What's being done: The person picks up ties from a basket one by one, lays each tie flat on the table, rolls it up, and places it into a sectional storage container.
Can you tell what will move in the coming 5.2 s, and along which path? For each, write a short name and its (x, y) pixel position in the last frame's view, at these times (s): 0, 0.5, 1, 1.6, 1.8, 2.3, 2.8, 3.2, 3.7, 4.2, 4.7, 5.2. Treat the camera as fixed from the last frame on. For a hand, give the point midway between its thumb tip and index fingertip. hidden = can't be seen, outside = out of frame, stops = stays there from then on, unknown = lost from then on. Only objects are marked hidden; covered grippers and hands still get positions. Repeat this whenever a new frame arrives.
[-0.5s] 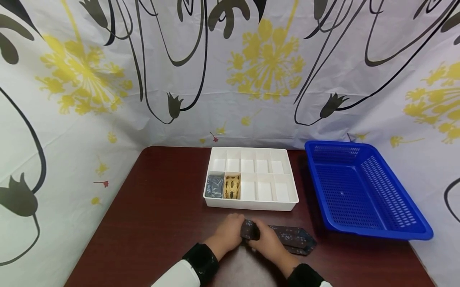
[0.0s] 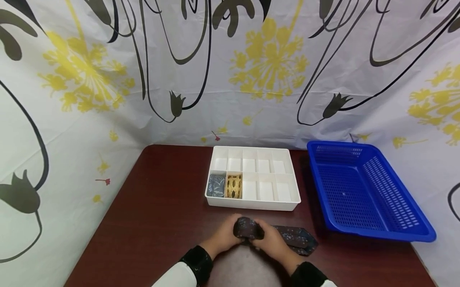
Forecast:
dark patterned tie: (249, 228) (252, 229) (256, 229) (253, 228) (254, 228) (258, 229) (255, 228) (255, 227) (259, 229) stops
right hand: (254, 233) (255, 234) (257, 233) (258, 234) (258, 235) (258, 231) (261, 233) stops

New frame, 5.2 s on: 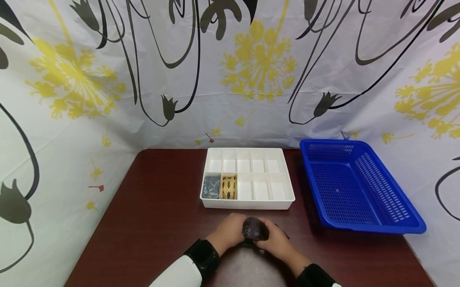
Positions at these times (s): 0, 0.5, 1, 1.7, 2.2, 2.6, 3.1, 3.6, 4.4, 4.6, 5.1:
left hand: (248, 234) (250, 234) (249, 235) (250, 234) (252, 233) (257, 232) (250, 233) (251, 230) (253, 233) stops

